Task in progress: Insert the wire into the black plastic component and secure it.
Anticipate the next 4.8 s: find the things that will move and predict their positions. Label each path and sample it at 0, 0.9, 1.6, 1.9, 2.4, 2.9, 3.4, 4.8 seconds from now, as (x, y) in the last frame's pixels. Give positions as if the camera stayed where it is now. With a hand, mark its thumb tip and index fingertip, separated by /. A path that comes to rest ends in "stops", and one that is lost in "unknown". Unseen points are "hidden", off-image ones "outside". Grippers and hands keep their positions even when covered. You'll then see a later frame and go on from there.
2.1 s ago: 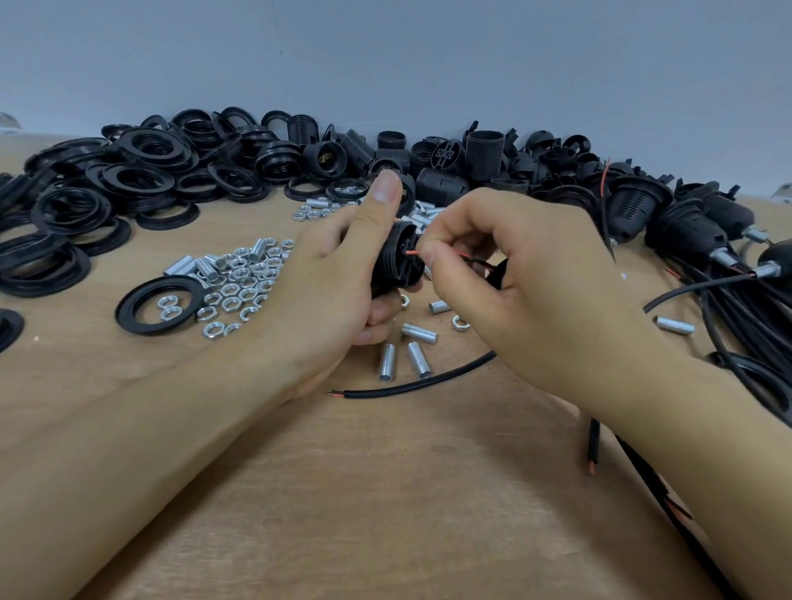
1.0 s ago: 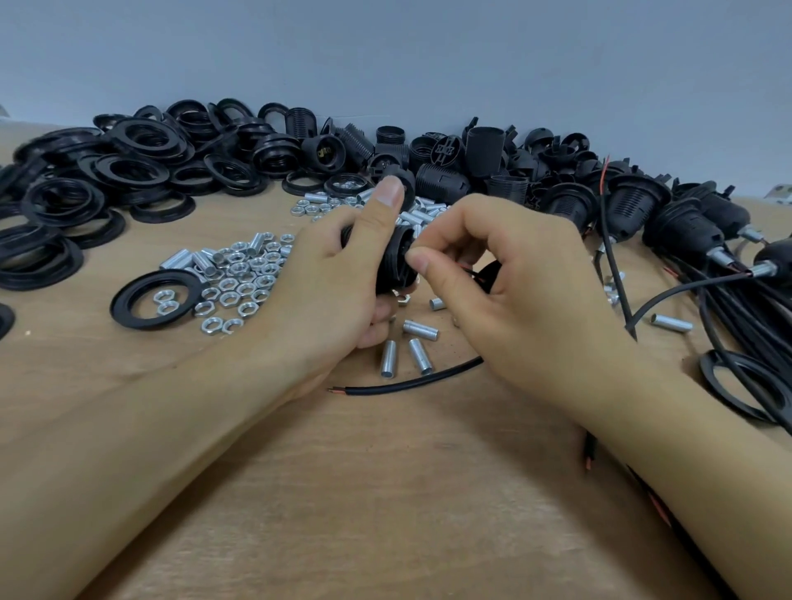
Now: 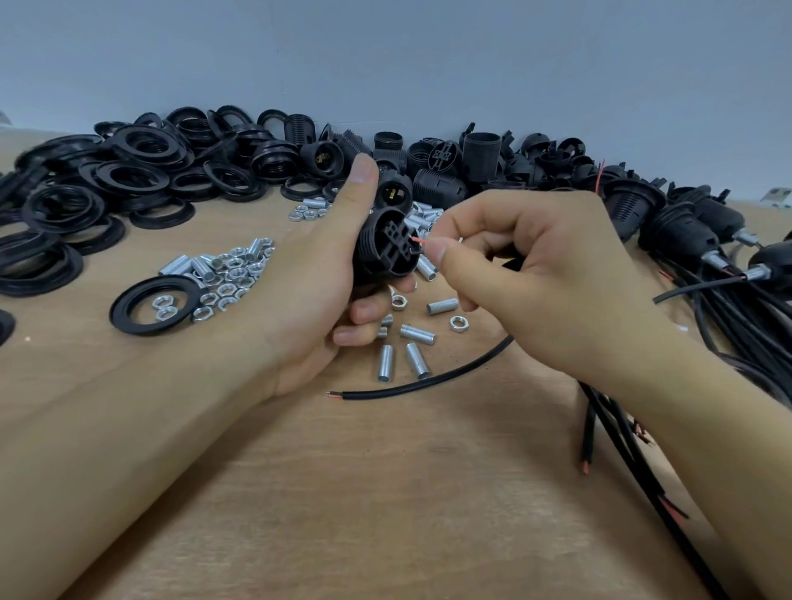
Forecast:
black socket cap with metal stem: (514, 264) (503, 273) (487, 280) (498, 273) (497, 273) (494, 268) (487, 278) (482, 270)
black cable with red wire ends: (630, 453) (629, 461) (643, 487) (638, 473) (627, 463) (617, 464) (621, 465) (620, 458)
left hand: (374, 155)/(413, 257) (385, 159)/(413, 273) (353, 150)/(385, 281) (362, 150)/(391, 278) (358, 148)/(389, 265) (354, 146)/(397, 277) (370, 143)/(374, 259) (364, 152)/(394, 264)
right hand: (430, 245)/(433, 263) (427, 247)/(434, 269) (414, 249)/(418, 257) (419, 241)/(424, 256) (420, 245)/(418, 259) (415, 242)/(414, 240) (407, 255)/(404, 259) (415, 268)/(419, 284)

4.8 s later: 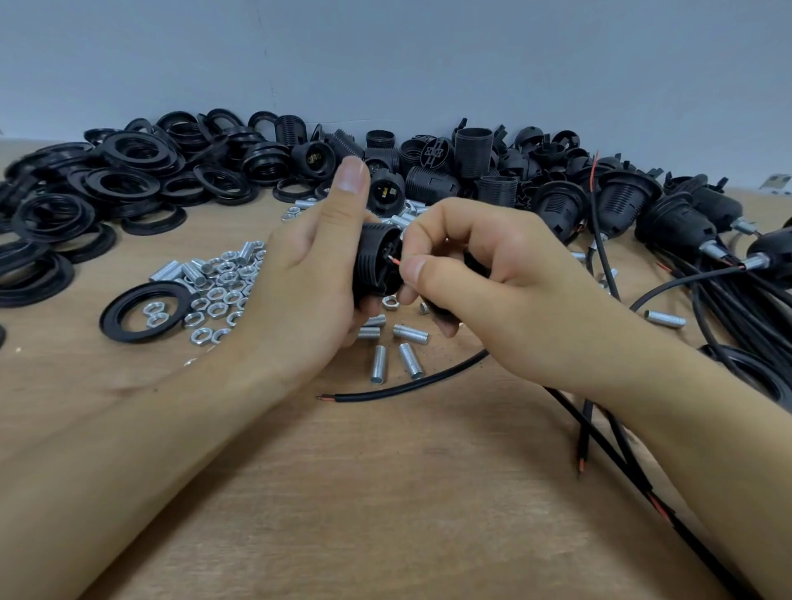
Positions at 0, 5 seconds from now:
black socket cap with metal stem: (470, 267) (418, 251)
black cable with red wire ends: (614, 455) (564, 456)
right hand: (403, 267)/(406, 283) (371, 283)/(393, 233)

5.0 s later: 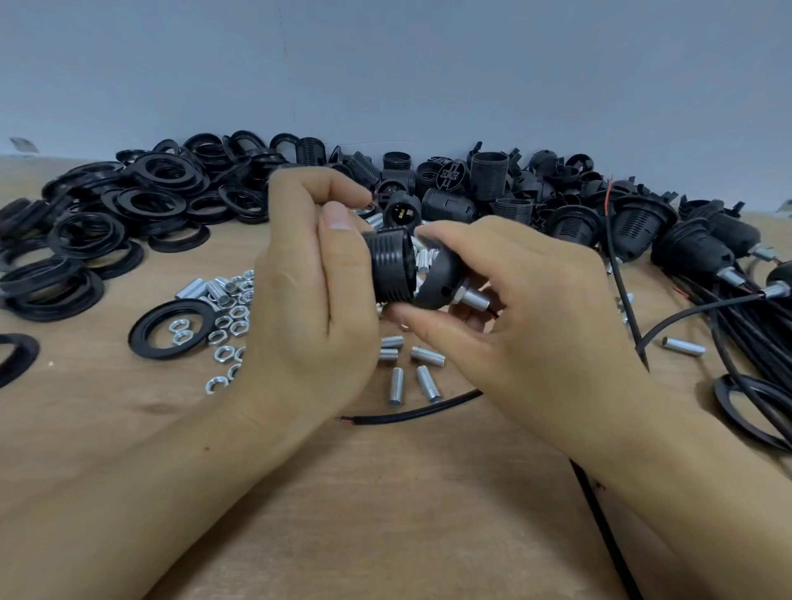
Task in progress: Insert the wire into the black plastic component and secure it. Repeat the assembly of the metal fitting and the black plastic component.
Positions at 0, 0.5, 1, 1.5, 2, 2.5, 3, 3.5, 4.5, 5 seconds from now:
black threaded lamp socket body: hidden hidden (396, 321) (398, 310) (502, 194) (464, 224) (429, 245) (442, 233) (437, 255) (439, 256)
black socket cap with metal stem: (439, 277) (428, 309) (434, 332) (428, 322) (542, 218) (504, 244) (471, 261) (487, 250) (489, 263) (484, 261)
black cable with red wire ends: (587, 489) (600, 496) (614, 507) (613, 522) (607, 457) (608, 464) (621, 473) (613, 469) (628, 475) (625, 470)
black plastic shade ring: hidden hidden hidden hidden (352, 264) (349, 264) (398, 219) (411, 220) (414, 251) (415, 254)
right hand: (393, 308)/(415, 259) (377, 349)/(403, 292) (370, 373)/(382, 308) (375, 347)/(398, 309) (486, 225)/(500, 201) (453, 258)/(470, 220) (428, 282)/(449, 231) (435, 270)/(459, 222) (438, 288)/(454, 241) (441, 285)/(449, 242)

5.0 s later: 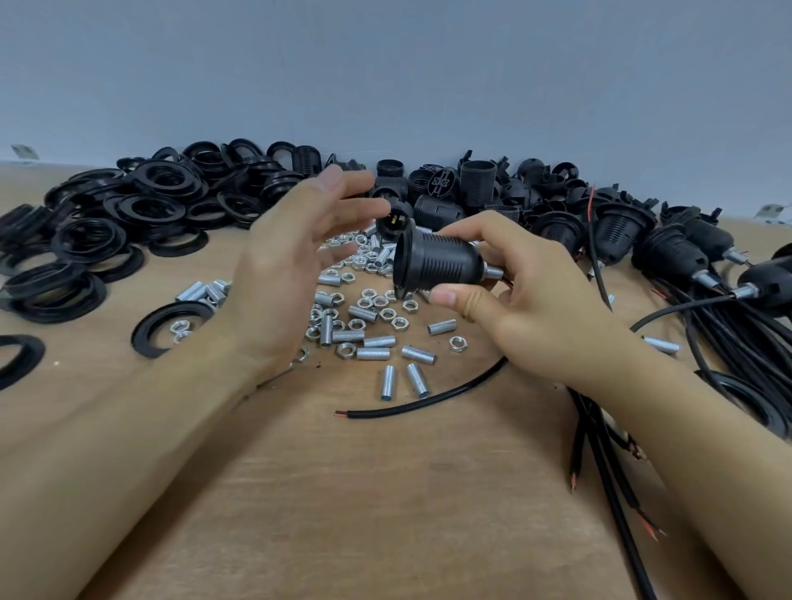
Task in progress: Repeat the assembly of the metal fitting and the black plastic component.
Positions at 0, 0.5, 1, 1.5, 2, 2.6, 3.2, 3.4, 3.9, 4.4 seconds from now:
black threaded lamp socket body: (427, 260) (424, 266) (413, 257) (413, 248) (405, 236) (449, 232) (519, 243) (544, 247) (611, 257) (611, 257)
black socket cap with metal stem: (467, 265) (464, 268) (455, 265) (455, 250) (444, 245) (493, 237) (564, 252) (586, 256) (638, 267) (638, 267)
black cable with red wire ends: (599, 458) (603, 460) (606, 465) (617, 470) (609, 459) (611, 458) (602, 379) (607, 400) (556, 429) (556, 429)
black plastic shade ring: (405, 259) (415, 266) (401, 248) (394, 247) (384, 233) (435, 229) (502, 237) (526, 239) (594, 247) (594, 247)
left hand: (331, 182)/(379, 189) (373, 216)/(389, 191) (417, 248)/(408, 217) (423, 267)/(416, 216) (409, 262)/(399, 192) (437, 295)/(416, 189) (377, 269)/(376, 252) (362, 280)/(357, 277) (351, 286)/(364, 277) (332, 283)/(356, 274)
right hand: (430, 287)/(437, 246) (429, 293)/(432, 249) (420, 289)/(432, 249) (442, 268)/(449, 263) (484, 259)/(452, 209) (462, 251)/(460, 205) (621, 267)/(685, 212) (583, 249)/(614, 205) (425, 308)/(405, 300) (441, 301)/(424, 298)

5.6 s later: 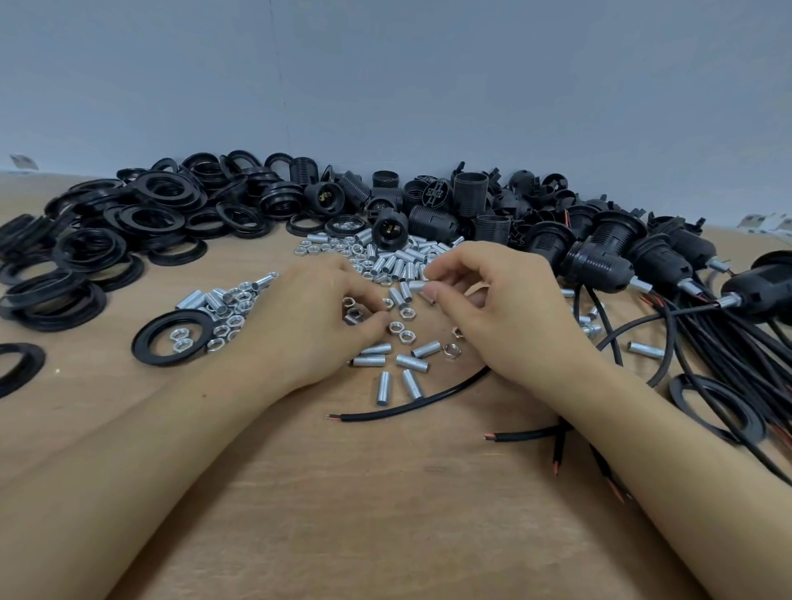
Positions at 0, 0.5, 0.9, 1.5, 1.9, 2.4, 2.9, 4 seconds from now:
threaded metal tube: (420, 286) (414, 272) (413, 255) (413, 262) (420, 262) (419, 258) (428, 264) (453, 256)
metal hex nut: hidden (400, 263) (400, 255) (406, 261) (408, 260) (415, 258) (424, 264) (451, 255)
left hand: (399, 315)/(396, 314) (397, 259)/(400, 252) (392, 258)/(409, 250) (392, 259)/(413, 269) (393, 262)/(412, 257) (362, 257)/(387, 215) (345, 214)/(385, 210) (392, 252)/(397, 207)
right hand: (428, 285)/(423, 281) (423, 274)/(422, 265) (428, 258)/(426, 245) (436, 259)/(421, 263) (430, 268)/(422, 257) (428, 263)/(427, 255) (435, 262)/(434, 254) (459, 252)/(454, 245)

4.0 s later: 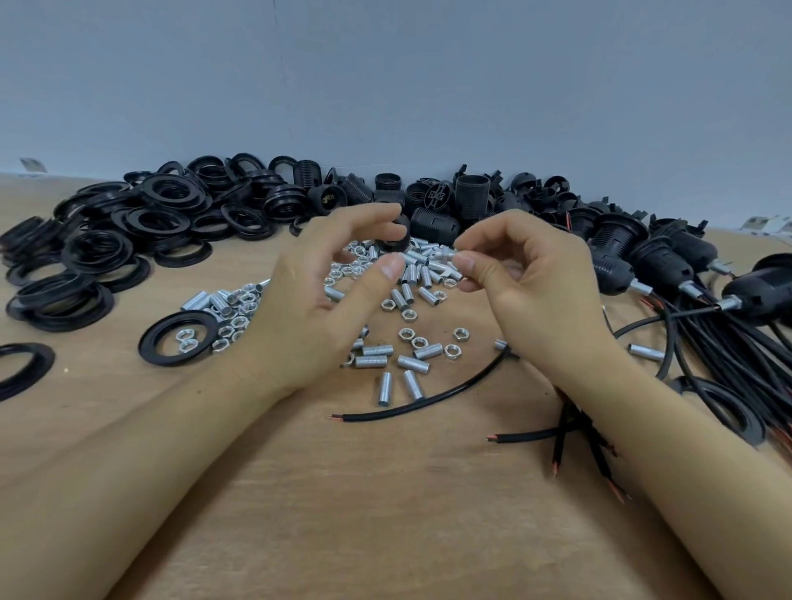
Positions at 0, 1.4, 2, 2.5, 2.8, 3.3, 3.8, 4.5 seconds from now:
threaded metal tube: (454, 259) (507, 231) (590, 206) (580, 209) (570, 205) (480, 214) (415, 255) (437, 251)
metal hex nut: (452, 257) (504, 230) (587, 205) (576, 208) (566, 204) (479, 214) (410, 256) (431, 251)
black domed socket cap: hidden hidden hidden hidden hidden (412, 229) (379, 253) (396, 247)
left hand: (393, 254)/(399, 210) (442, 180)/(477, 175) (455, 211)/(478, 208) (485, 200)/(489, 190) (486, 199)/(483, 193) (457, 247)/(406, 223) (396, 223)/(385, 256) (392, 248)/(391, 270)
right hand: (459, 254)/(455, 247) (513, 233)/(515, 223) (597, 212)/(618, 193) (584, 216)/(595, 195) (575, 213)/(585, 193) (496, 209)/(491, 208) (419, 265)/(418, 247) (445, 256)/(438, 239)

